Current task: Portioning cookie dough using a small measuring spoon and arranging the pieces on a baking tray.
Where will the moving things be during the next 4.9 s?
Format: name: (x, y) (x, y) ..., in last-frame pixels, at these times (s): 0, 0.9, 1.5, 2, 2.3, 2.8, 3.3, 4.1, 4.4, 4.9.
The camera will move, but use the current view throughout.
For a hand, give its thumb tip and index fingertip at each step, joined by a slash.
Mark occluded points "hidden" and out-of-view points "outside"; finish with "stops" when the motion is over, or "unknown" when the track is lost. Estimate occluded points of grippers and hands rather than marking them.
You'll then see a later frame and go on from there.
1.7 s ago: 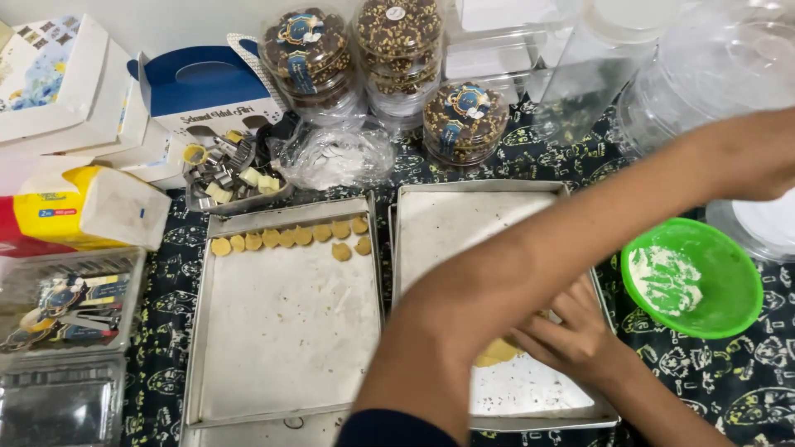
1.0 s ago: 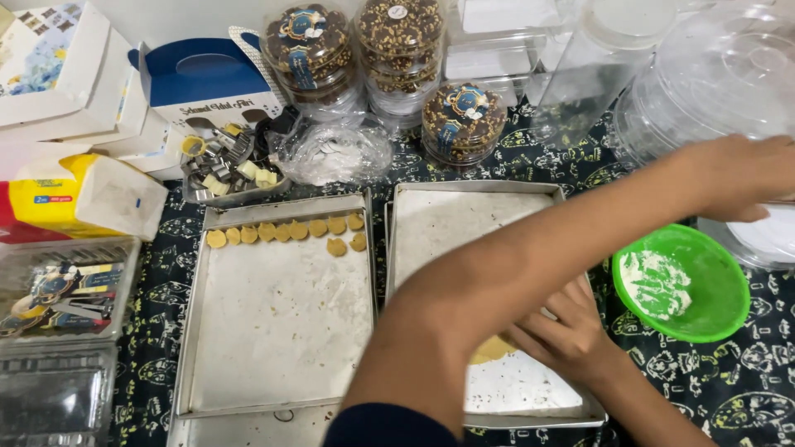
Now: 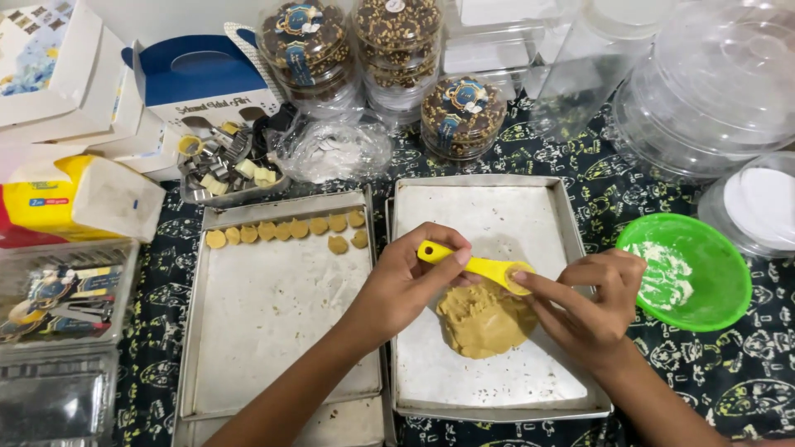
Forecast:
yellow measuring spoon: (478, 266) (468, 287) (463, 289) (462, 291) (463, 291) (462, 290) (460, 288) (465, 292) (447, 268) (437, 261)
small round dough piece: (520, 277) (507, 281) (503, 284) (501, 285) (501, 284) (499, 286) (496, 283) (503, 296) (526, 272) (551, 230)
left hand: (465, 257)/(467, 254) (465, 283)/(472, 287) (464, 286)/(470, 290) (464, 286)/(470, 289) (462, 288)/(470, 286) (458, 285)/(468, 282) (461, 283)/(471, 284) (464, 286)/(476, 286) (443, 265)/(456, 257) (430, 255)/(448, 251)
right hand: (525, 277)/(525, 270) (506, 297)/(515, 280) (510, 294)/(520, 277) (506, 297)/(512, 270) (505, 295)/(515, 264) (498, 298)/(498, 276) (495, 295)/(497, 273) (496, 316)/(497, 297) (529, 295)/(522, 266) (561, 236)/(554, 228)

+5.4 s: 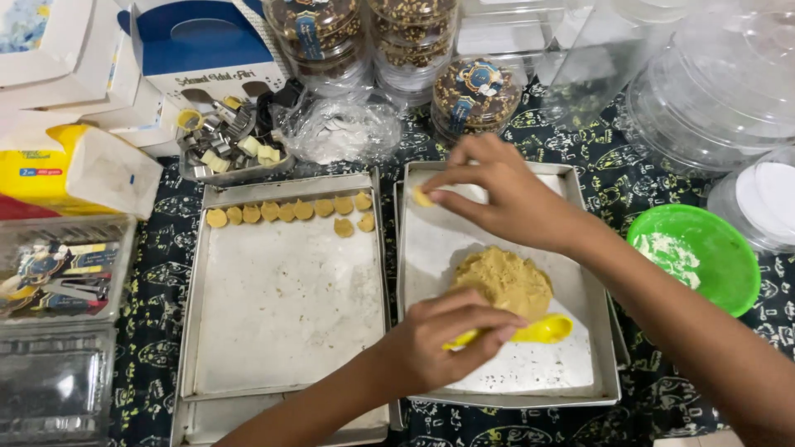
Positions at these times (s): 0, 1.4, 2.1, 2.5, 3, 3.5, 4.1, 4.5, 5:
yellow measuring spoon: (509, 333) (522, 353) (521, 350) (520, 348) (520, 348) (519, 347) (505, 332) (444, 238) (434, 252)
small round dough piece: (424, 196) (323, 229) (323, 231) (323, 230) (322, 231) (322, 232) (323, 229) (333, 220) (333, 220)
left hand: (506, 340)/(522, 323) (508, 361)/(526, 341) (507, 356)/(524, 336) (506, 354)/(523, 335) (507, 354)/(523, 334) (506, 353)/(522, 335) (502, 336)/(508, 314) (442, 236)/(444, 229) (418, 239)/(427, 238)
right hand: (435, 204)/(421, 191) (328, 218)/(303, 225) (327, 230)/(323, 223) (326, 226)/(338, 211) (328, 228)/(327, 221) (328, 227)/(334, 223) (330, 232)/(320, 221) (436, 176)/(431, 163) (526, 242)/(512, 219)

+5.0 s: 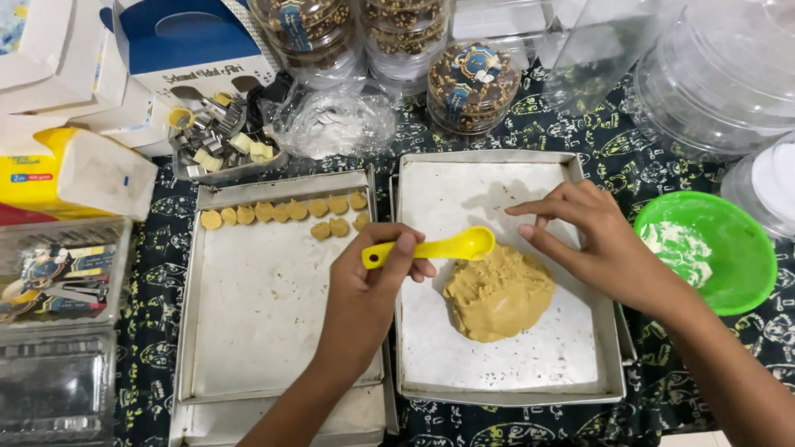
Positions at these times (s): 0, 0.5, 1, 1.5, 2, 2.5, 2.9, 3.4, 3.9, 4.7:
yellow measuring spoon: (429, 250) (443, 223) (438, 242) (446, 253) (445, 252) (444, 253) (448, 256) (447, 254) stops
small round dough piece: hidden hidden hidden hidden hidden (522, 276) (522, 271) (525, 264) (547, 229) (539, 247)
left hand: (411, 237)/(422, 235) (428, 211)/(439, 214) (426, 233)/(435, 233) (434, 244)/(440, 244) (433, 243)/(438, 243) (434, 245)/(438, 244) (438, 247)/(443, 247) (435, 246)/(440, 245) (431, 243)/(436, 242) (429, 244)/(433, 244)
right hand: (527, 235)/(512, 211) (526, 243)/(511, 222) (513, 299)/(492, 245) (510, 297)/(495, 250) (509, 295)/(498, 261) (516, 300)/(512, 271) (536, 290)/(513, 258) (527, 280)/(525, 257) (559, 243)/(549, 218) (684, 235)/(683, 212)

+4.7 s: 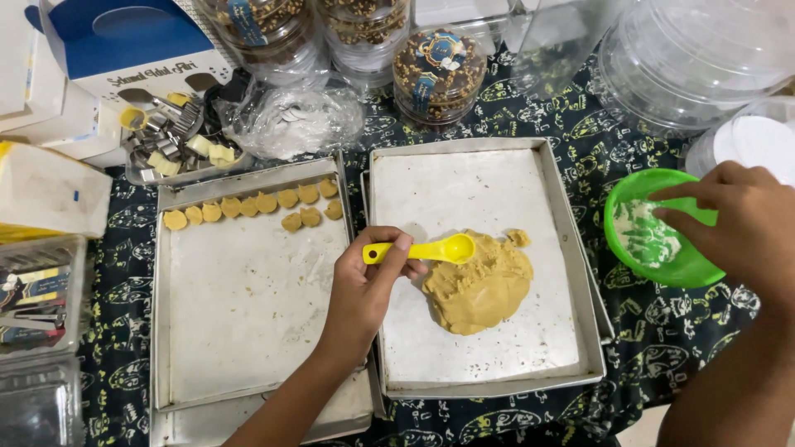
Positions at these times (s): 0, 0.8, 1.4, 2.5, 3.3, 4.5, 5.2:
small round dough piece: (517, 237) (517, 237) (517, 237) (517, 237) (517, 237) (481, 238) (458, 255)
left hand: (405, 242)/(410, 241) (410, 246)/(415, 244) (418, 249)/(421, 250) (418, 249)/(424, 251) (409, 246)/(412, 243) stops
right hand: (655, 213)/(653, 191) (630, 241)/(622, 227) (580, 221)/(572, 196) (470, 269)/(468, 250) (598, 207)/(593, 177) (492, 259)/(478, 220) (473, 271)/(458, 243)

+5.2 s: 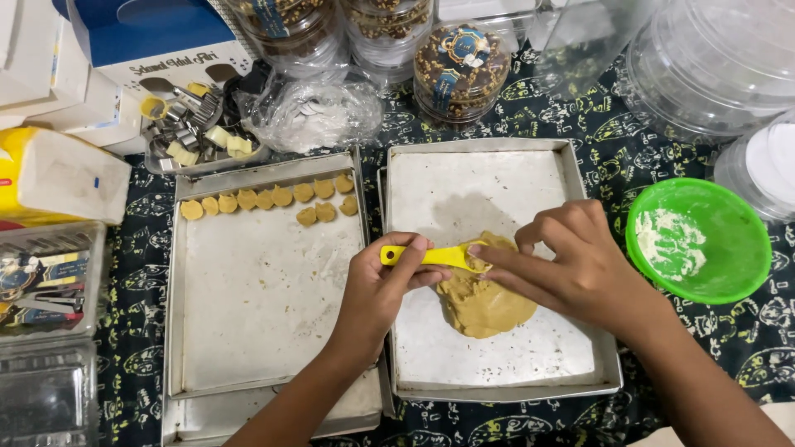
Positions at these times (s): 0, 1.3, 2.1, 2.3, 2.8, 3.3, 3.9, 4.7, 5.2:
left hand: (423, 243)/(432, 241) (432, 252)/(444, 253) (429, 251)/(443, 254) (427, 251)/(443, 254) (429, 253)/(443, 256) stops
right hand: (492, 275)/(479, 245) (494, 268)/(492, 242) (502, 270)/(487, 260) (503, 269)/(483, 263) (501, 272)/(493, 259) (506, 280)/(491, 264) (502, 265)/(482, 273) (498, 270)/(480, 267) (492, 263)/(480, 257)

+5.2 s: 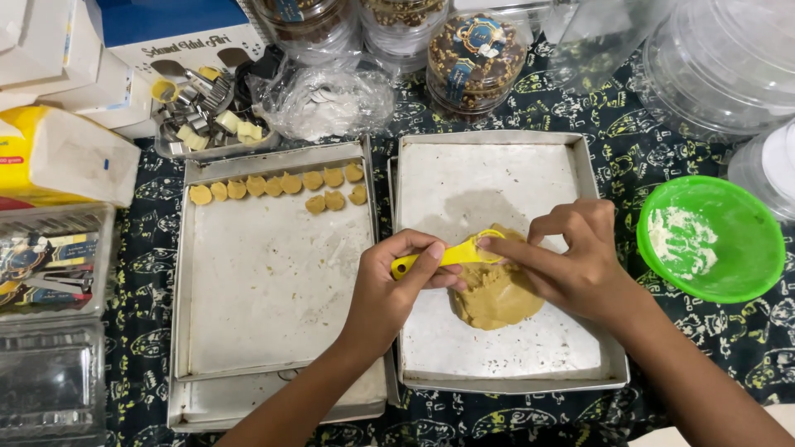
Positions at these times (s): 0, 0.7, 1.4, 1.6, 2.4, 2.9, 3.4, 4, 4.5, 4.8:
yellow measuring spoon: (450, 256) (452, 255) (449, 253) (448, 253) (445, 251) (449, 253) (448, 254) (462, 266) (472, 279) (470, 277)
small round dough piece: (489, 245) (491, 243) (489, 244) (489, 244) (484, 242) (486, 248) (517, 245) (420, 216) (283, 199) (290, 205)
left hand: (441, 247)/(451, 250) (440, 247)/(454, 250) (436, 242)/(450, 244) (436, 242)/(450, 244) (434, 243)/(450, 241) (439, 244)/(454, 246) (439, 245)/(453, 243) (456, 259)/(470, 259) (463, 268)/(479, 268) (462, 267)/(479, 266)
right hand: (502, 254)/(490, 247) (509, 264)/(490, 252) (504, 258)/(496, 239) (500, 256)/(492, 238) (490, 251)/(489, 239) (498, 262)/(487, 236) (527, 265)/(506, 239) (435, 220)/(411, 213) (286, 201)/(291, 198) (292, 198)/(290, 198)

